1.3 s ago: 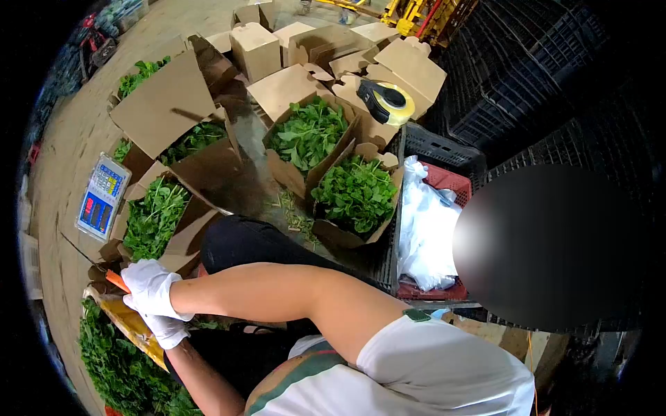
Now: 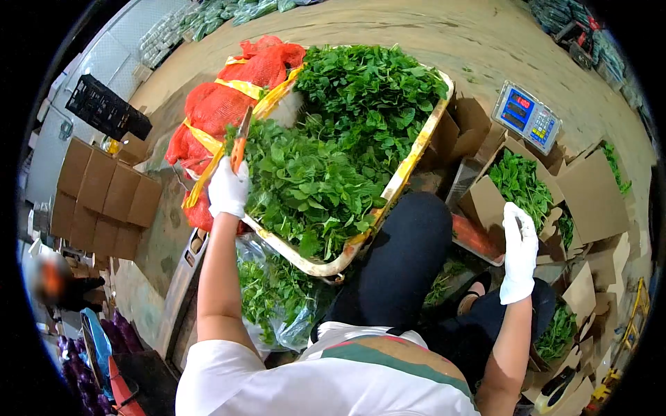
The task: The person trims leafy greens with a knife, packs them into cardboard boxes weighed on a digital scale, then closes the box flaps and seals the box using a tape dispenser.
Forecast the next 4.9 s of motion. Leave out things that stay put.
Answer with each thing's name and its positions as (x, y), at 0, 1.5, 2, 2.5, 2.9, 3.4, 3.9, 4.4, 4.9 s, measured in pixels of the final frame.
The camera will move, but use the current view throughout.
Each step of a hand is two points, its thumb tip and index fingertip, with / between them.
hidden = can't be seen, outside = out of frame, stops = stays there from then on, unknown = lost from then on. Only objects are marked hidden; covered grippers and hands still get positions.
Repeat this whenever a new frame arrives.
orange-handled knife: (240, 140) hidden hidden hidden hidden hidden (261, 190) (261, 190) hidden
small cardboard box of leafy greens: (515, 192) (515, 192) (515, 192) (515, 192) (515, 192) (515, 192) (518, 195) (518, 198) (502, 207)
left hand: (244, 164)/(234, 167) (483, 157)/(496, 150) (524, 190)/(535, 186) (527, 232)/(539, 227) (505, 211)/(516, 203) (516, 233)/(526, 219) (507, 202)/(508, 203) (522, 224)/(519, 216) (501, 221)/(530, 215)
right hand: (509, 218)/(510, 206) outside outside outside outside outside (566, 303)/(570, 294) (565, 254)/(564, 248) (548, 221)/(553, 208)

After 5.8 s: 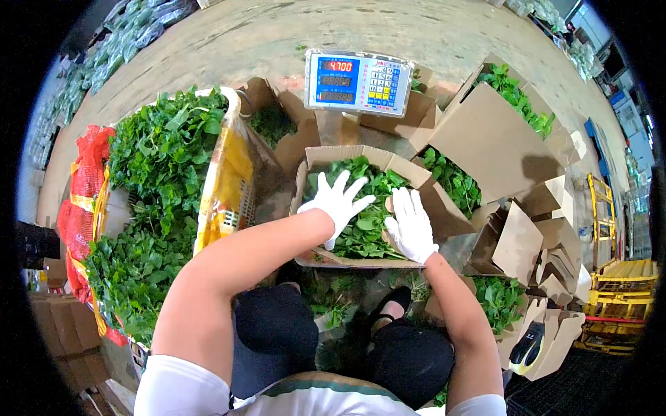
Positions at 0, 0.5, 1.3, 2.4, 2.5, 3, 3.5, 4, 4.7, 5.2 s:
small cardboard box of leafy greens: (359, 210) (365, 209) (359, 208) (380, 227) (382, 226) (391, 233) (389, 235) (390, 237) (382, 233) (358, 224)
left hand: (327, 241)/(373, 198) (331, 264)/(324, 186) (331, 252)/(319, 210) (311, 243)/(317, 233) (323, 198)/(327, 193) (380, 207)/(388, 185) (390, 225)/(400, 194) (391, 225)/(401, 204) (399, 238)/(406, 199) (358, 261)/(386, 220)
right hand: (389, 221)/(396, 192) (390, 220)/(397, 192) (340, 236)/(328, 203) (384, 232)/(419, 200) (399, 230)/(428, 203) (430, 232)/(443, 215) (418, 225)/(437, 208) (413, 222)/(436, 207) (406, 230)/(429, 216) (411, 197)/(440, 185)

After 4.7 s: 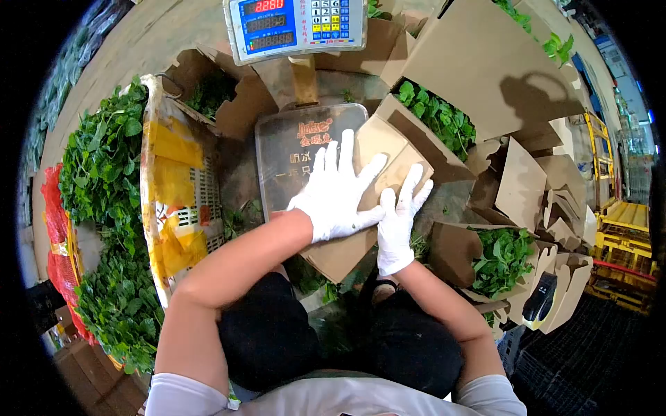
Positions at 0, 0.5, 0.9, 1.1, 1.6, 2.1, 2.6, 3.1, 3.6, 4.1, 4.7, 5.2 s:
small cardboard box of leafy greens: (359, 198) (325, 194) (320, 194) (328, 187) (350, 206) (336, 204) (324, 205) (302, 207) (251, 235) (245, 228) stops
black tape dispenser with yellowish tape roll: (540, 300) (540, 300) (540, 300) (540, 300) (548, 306) (545, 295) (427, 194) (378, 181) (380, 186) (407, 176) (424, 168) (413, 174)
left hand: (381, 204)/(382, 152) (334, 241)/(360, 184) (310, 249)/(291, 182) (304, 245)/(304, 182) (299, 265)/(301, 189) (296, 257)/(295, 191) (305, 253)/(297, 190) (302, 251)/(294, 197) (247, 195)/(282, 206) (242, 189)/(261, 186) (328, 211)/(312, 174) (310, 218)/(303, 211)
right hand: (389, 192)/(417, 169) (388, 149)/(426, 127) (380, 158)/(395, 164) (381, 174)/(381, 180) (559, 298)/(564, 302) (546, 307)/(549, 304) (465, 215)/(443, 199) (374, 180)/(365, 176) (372, 191)/(370, 188) (416, 175)/(398, 163) (423, 153)/(407, 152) (410, 164)/(401, 159)

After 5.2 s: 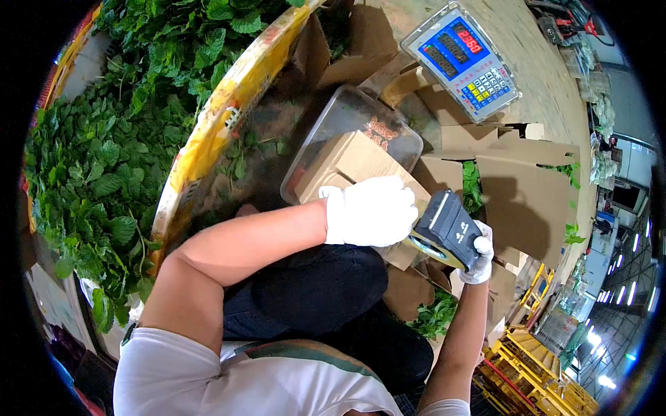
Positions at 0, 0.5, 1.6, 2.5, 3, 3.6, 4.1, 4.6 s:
black tape dispenser with yellowish tape roll: (445, 231) (437, 228) (434, 226) (433, 226) (425, 219) (418, 214) stops
left hand: (400, 228)/(397, 218) (413, 209)/(412, 197) (315, 76)/(313, 93) (380, 152)/(384, 204) (386, 166)/(369, 179) (302, 128)/(293, 145) (325, 157)/(315, 165) (309, 133)/(307, 131)
right hand: (476, 240)/(462, 226) (469, 238)/(458, 223) (468, 240)/(455, 223) (468, 239)/(454, 223) (460, 236)/(447, 216) (456, 224)/(443, 214) (456, 222)/(441, 212) (453, 218)/(443, 210)

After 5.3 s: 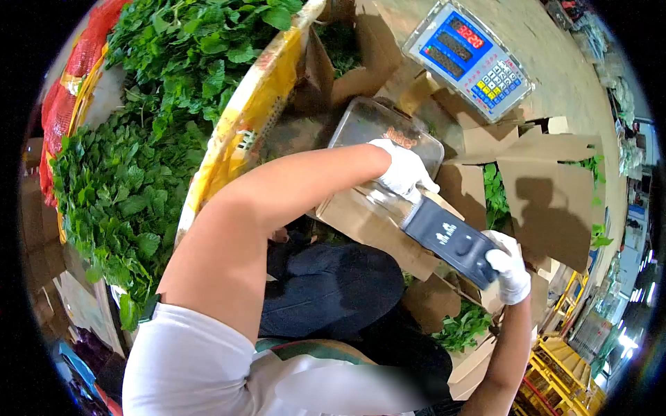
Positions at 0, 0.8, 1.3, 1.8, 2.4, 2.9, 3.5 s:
small cardboard box of leafy greens: (380, 216) (405, 221) (411, 220) (403, 218) (413, 216) (416, 216) (420, 219)
black tape dispenser with yellowish tape roll: (450, 241) (480, 280) (470, 265) (468, 265) (475, 268) (465, 279) (470, 278)
left hand: (415, 201)/(432, 190) (426, 195)/(431, 188) (399, 197)/(405, 184) (403, 231)/(388, 215) (436, 268)/(437, 256) stops
right hand: (486, 255)/(473, 247) (498, 285)/(497, 280) (477, 261)/(478, 266) (477, 259)/(480, 266) (481, 258)/(480, 266) (477, 282)/(472, 281) (481, 276)/(478, 280)

